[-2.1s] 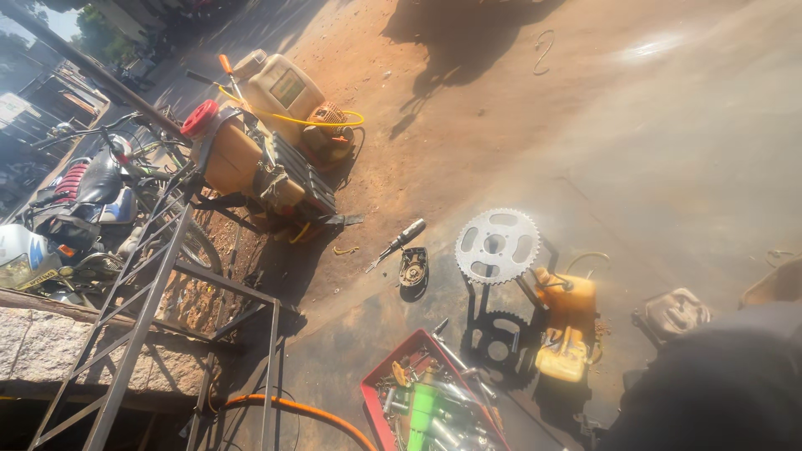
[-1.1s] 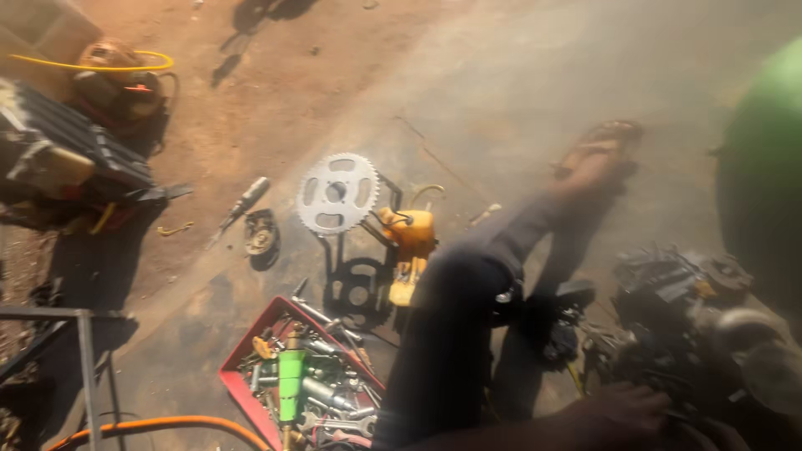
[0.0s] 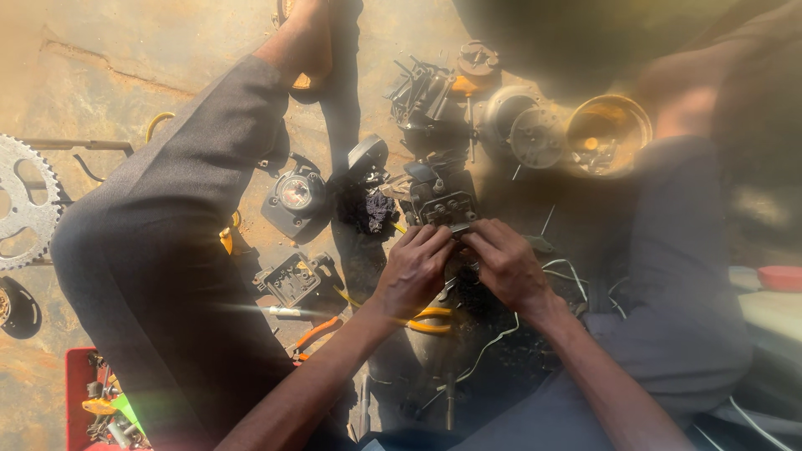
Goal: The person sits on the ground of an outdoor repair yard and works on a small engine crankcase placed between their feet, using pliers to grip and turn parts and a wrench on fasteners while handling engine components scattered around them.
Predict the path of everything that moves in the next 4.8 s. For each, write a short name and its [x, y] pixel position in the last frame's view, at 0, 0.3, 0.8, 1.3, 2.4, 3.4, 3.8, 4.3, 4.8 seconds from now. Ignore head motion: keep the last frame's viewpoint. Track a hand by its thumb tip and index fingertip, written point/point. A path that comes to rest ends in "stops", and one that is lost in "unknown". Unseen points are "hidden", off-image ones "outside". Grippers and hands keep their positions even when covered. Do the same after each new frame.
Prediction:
small dark metal engine crankcase: [441, 207] [442, 211] [445, 211] [444, 214] [441, 211] [440, 214] [451, 233] [446, 267] [438, 264]
left hand: [447, 254]/[454, 243] [437, 256]/[447, 239] [435, 260]/[444, 242] [438, 261]/[444, 243] [456, 257]/[450, 247] [438, 250]/[443, 229] [453, 274]/[454, 232] [449, 258]/[447, 218] [435, 208]/[431, 204]
right hand: [477, 255]/[467, 237] [474, 253]/[467, 235] [486, 250]/[472, 233] [471, 255]/[469, 237] [469, 248]/[459, 235] [456, 247]/[464, 197] [461, 262]/[476, 206] [457, 255]/[474, 196] [442, 236]/[449, 200]

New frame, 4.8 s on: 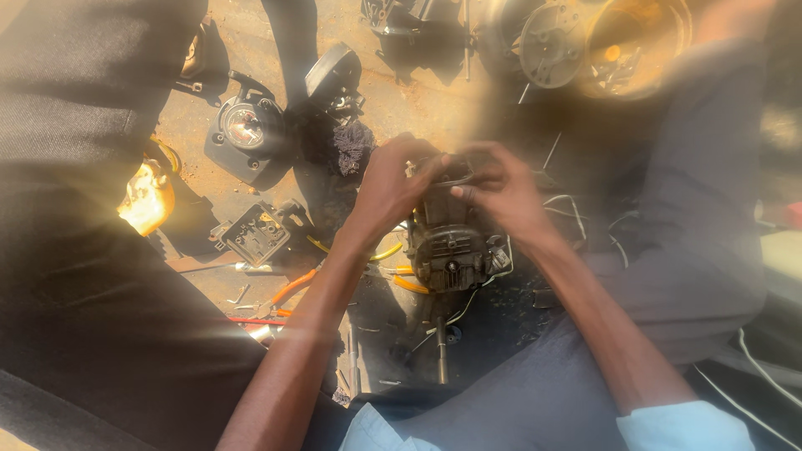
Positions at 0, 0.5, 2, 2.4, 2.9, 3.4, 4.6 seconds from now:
small dark metal engine crankcase: [451, 229] [448, 209] [438, 190] [434, 197] [428, 194] [424, 194] [428, 200]
left hand: [449, 162]/[441, 154] [454, 135]/[446, 141] [445, 115]/[444, 120] [442, 118]/[443, 124] [439, 115]/[439, 119] [437, 117]/[437, 118] [427, 119]/[430, 123]
right hand: [456, 193]/[462, 147] [453, 174]/[459, 128] [500, 98]/[499, 88] [450, 152]/[452, 138] [447, 144]/[446, 130] [440, 146]/[428, 134] [419, 150]/[425, 118]

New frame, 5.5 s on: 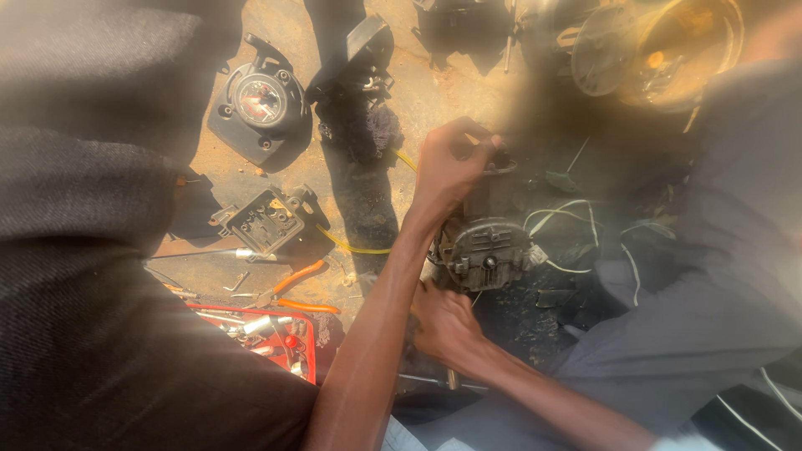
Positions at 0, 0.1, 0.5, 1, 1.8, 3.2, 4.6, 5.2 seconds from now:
yellow-handled pliers: [440, 321] [441, 328] [506, 288] [538, 200] [534, 198] [536, 203] [534, 204] [525, 193]
right hand: [432, 327]/[422, 300] [453, 355]/[446, 322] [498, 321]/[491, 290] [544, 212]/[547, 186] [543, 208]/[543, 182] [532, 216]/[537, 185] [528, 216]/[536, 194] [529, 212]/[534, 193]

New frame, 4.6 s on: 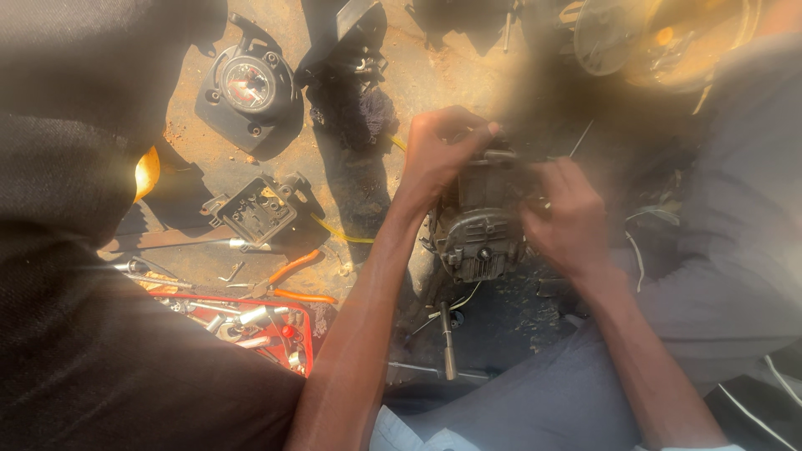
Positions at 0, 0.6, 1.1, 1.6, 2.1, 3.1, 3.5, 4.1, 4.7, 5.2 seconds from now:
small dark metal engine crankcase: [480, 217] [481, 220] [480, 219] [481, 219] [482, 221] [474, 216] [473, 216] [473, 218] [469, 217] [460, 215]
yellow-handled pliers: [530, 187] [521, 176] [557, 198] [523, 168] [569, 184] [513, 173] [533, 169] [527, 176] [534, 212] [519, 194]
right hand: [524, 199]/[531, 175] [525, 195]/[530, 174] [524, 189]/[535, 169] [528, 193]/[534, 168] [538, 176]/[559, 169] [526, 193]/[529, 176] [532, 186]/[541, 172] [539, 197]/[542, 172] [536, 231]/[553, 202] [518, 208]/[522, 185]

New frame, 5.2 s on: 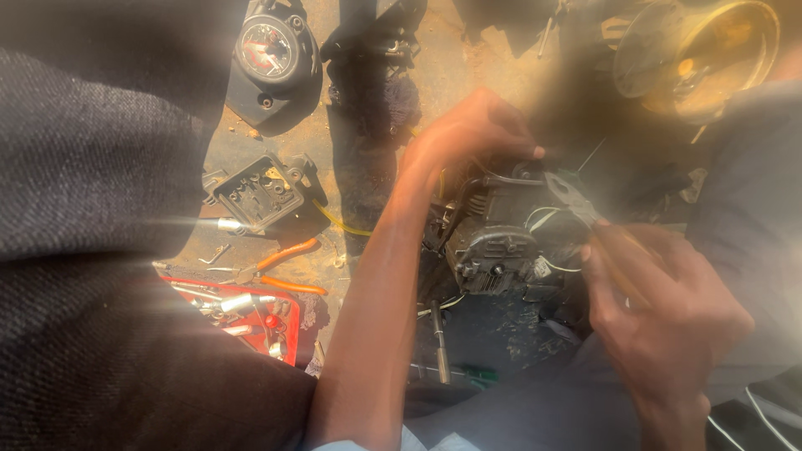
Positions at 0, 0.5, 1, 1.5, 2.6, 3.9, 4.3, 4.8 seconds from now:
small dark metal engine crankcase: [494, 229] [494, 232] [496, 230] [496, 235] [499, 240] [497, 242] [501, 244] [504, 244]
yellow-handled pliers: [591, 227] [562, 222] [572, 225] [564, 226] [613, 249] [573, 213] [565, 211] [578, 230]
left hand: [534, 157]/[526, 149] [532, 157]/[526, 152] [533, 158]/[525, 151] [536, 162]/[530, 154] [539, 169]/[531, 161] stops
right hand: [587, 241]/[597, 219] [562, 241]/[571, 222] [571, 245]/[579, 227] [557, 248]/[567, 229] [605, 261]/[620, 251] [574, 225]/[579, 205] [576, 228]/[580, 206] [580, 228]/[586, 212]

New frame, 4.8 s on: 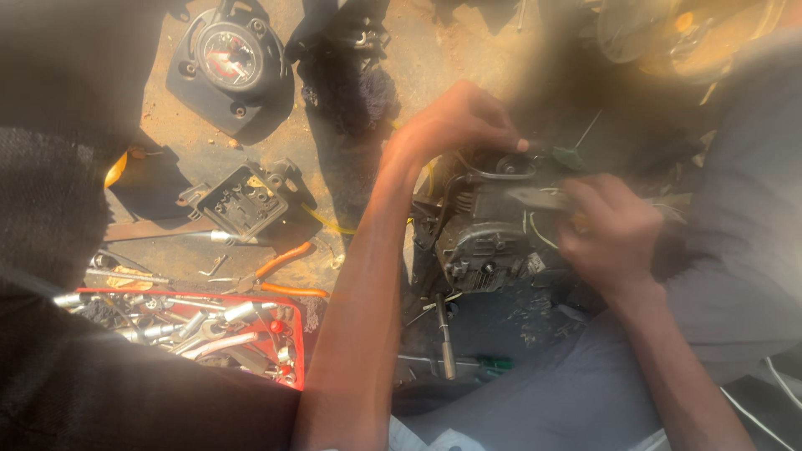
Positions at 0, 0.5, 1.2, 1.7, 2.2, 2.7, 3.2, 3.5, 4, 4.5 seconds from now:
small dark metal engine crankcase: [486, 225] [488, 226] [488, 227] [485, 229] [486, 229] [485, 229] [482, 231] [487, 235] [499, 243] [499, 243]
yellow-handled pliers: [560, 204] [559, 187] [566, 204] [548, 192] [559, 194] [569, 194] [554, 192] [628, 192] outside [790, 221]
left hand: [518, 149]/[510, 140] [518, 148]/[508, 144] [518, 149]/[508, 146] [522, 149]/[512, 148] [521, 150]/[509, 149] [521, 151]/[513, 147] [522, 152]/[511, 150] [531, 163]/[519, 157] [476, 132]/[470, 126] [383, 111]/[376, 101]
right hand: [562, 202]/[566, 184] [570, 194]/[571, 183] [568, 206]/[567, 181] [563, 209]/[561, 181] [563, 205]/[558, 181] [569, 205]/[569, 181] [563, 210]/[565, 181] [622, 200]/[639, 176] [737, 231]/[743, 218] [741, 237]/[741, 222]

